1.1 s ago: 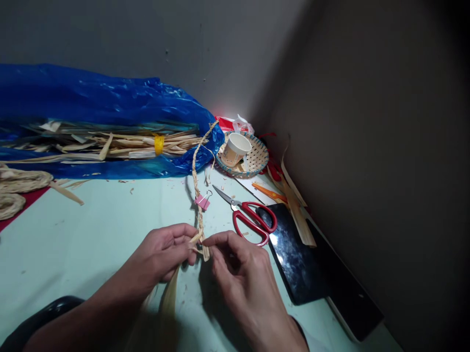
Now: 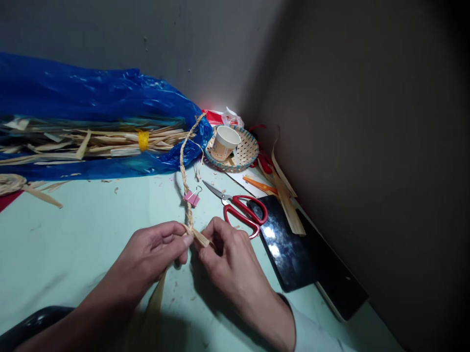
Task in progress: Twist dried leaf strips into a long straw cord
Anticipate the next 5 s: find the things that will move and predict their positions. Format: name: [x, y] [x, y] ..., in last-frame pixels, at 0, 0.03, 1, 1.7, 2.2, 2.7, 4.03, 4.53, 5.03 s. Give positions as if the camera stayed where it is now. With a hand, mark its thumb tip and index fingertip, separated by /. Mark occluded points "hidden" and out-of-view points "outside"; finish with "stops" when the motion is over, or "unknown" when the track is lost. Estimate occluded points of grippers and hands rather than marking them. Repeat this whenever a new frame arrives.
left hand: [203, 241]/[187, 257] [203, 241]/[185, 258] [195, 234]/[184, 255] [197, 239]/[192, 252] [195, 236]/[191, 251] [197, 237]/[194, 244] [187, 240]/[176, 230] [175, 238]/[174, 236] [176, 243]/[167, 255]
right hand: [200, 248]/[205, 252] [200, 247]/[205, 253] [202, 245]/[195, 263] [199, 246]/[193, 261] [190, 262]/[177, 263] unknown

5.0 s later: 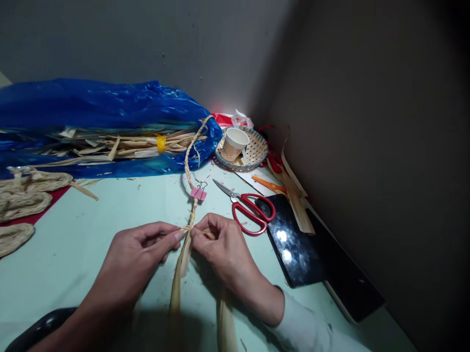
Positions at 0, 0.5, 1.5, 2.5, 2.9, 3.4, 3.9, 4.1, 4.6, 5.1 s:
left hand: [188, 232]/[181, 243] [181, 243]/[185, 256] [205, 232]/[202, 237] [203, 236]/[194, 247] [205, 232]/[199, 244] [202, 239]/[198, 238] [196, 241]/[192, 236] [192, 239]/[191, 247] [182, 247]/[187, 263] [189, 271]/[203, 259]
right hand: [190, 232]/[196, 241] [192, 236]/[190, 243] [190, 226]/[202, 239] [202, 242]/[205, 258] [193, 262]/[189, 276] [199, 231]/[198, 255] [199, 236]/[190, 242] [199, 237]/[199, 247] [198, 238]/[195, 247] [194, 237]/[199, 245]

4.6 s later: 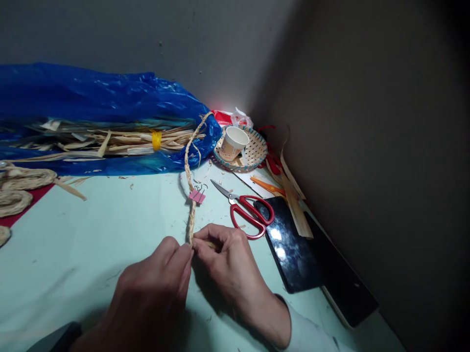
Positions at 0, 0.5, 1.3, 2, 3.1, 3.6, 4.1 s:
left hand: [178, 253]/[183, 269] [185, 278]/[200, 264] [206, 239]/[196, 243] [199, 241]/[192, 251] [195, 247]/[185, 242] unknown
right hand: [195, 243]/[191, 253] [191, 243]/[196, 251] [197, 240]/[188, 252] [188, 273]/[181, 283] [194, 244]/[192, 262] [197, 246]/[197, 267] [193, 248]/[189, 263]

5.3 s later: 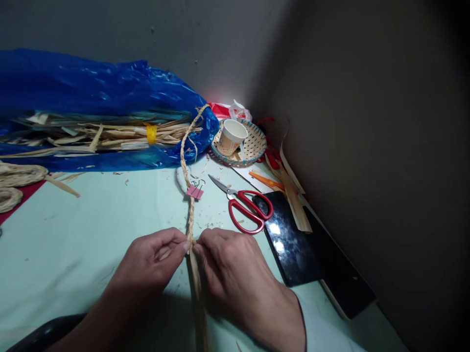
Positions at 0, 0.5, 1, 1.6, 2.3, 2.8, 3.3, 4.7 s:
right hand: [200, 248]/[206, 267] [194, 278]/[183, 279] [195, 259]/[195, 278] [208, 256]/[193, 267] [192, 247]/[184, 259] [192, 250]/[191, 276] [189, 248]/[186, 264] [191, 257]/[195, 263]

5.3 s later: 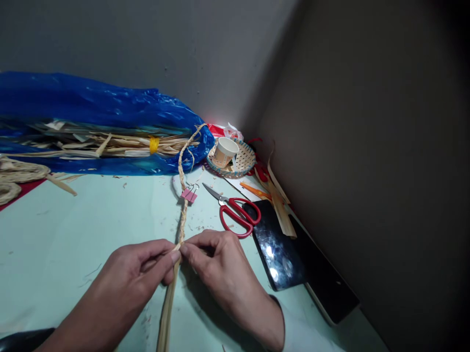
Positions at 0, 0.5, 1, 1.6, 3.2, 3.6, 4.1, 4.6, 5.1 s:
left hand: [182, 249]/[165, 279] [168, 272]/[173, 291] unknown
right hand: [184, 248]/[176, 268] [186, 255]/[206, 272] [176, 254]/[198, 273] [179, 251]/[176, 279] [179, 251]/[184, 277] [181, 250]/[191, 280] [176, 250]/[173, 277] [180, 251]/[172, 284] [197, 274]/[186, 284]

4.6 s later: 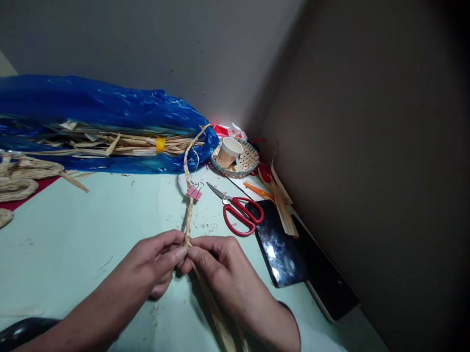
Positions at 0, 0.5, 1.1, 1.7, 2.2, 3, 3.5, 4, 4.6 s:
left hand: [194, 245]/[190, 254] [193, 256]/[184, 277] [195, 252]/[186, 275] [193, 258]/[188, 276] [187, 262]/[181, 282] [192, 245]/[186, 238] [198, 247]/[193, 246] [194, 256]/[175, 272] [192, 262]/[180, 278]
right hand: [186, 246]/[180, 277] [202, 269]/[192, 278] [196, 246]/[196, 257] [188, 247]/[193, 280] [193, 255]/[211, 275] [181, 252]/[179, 285] [192, 258]/[176, 294] [196, 276]/[199, 287] [185, 292]/[173, 276]

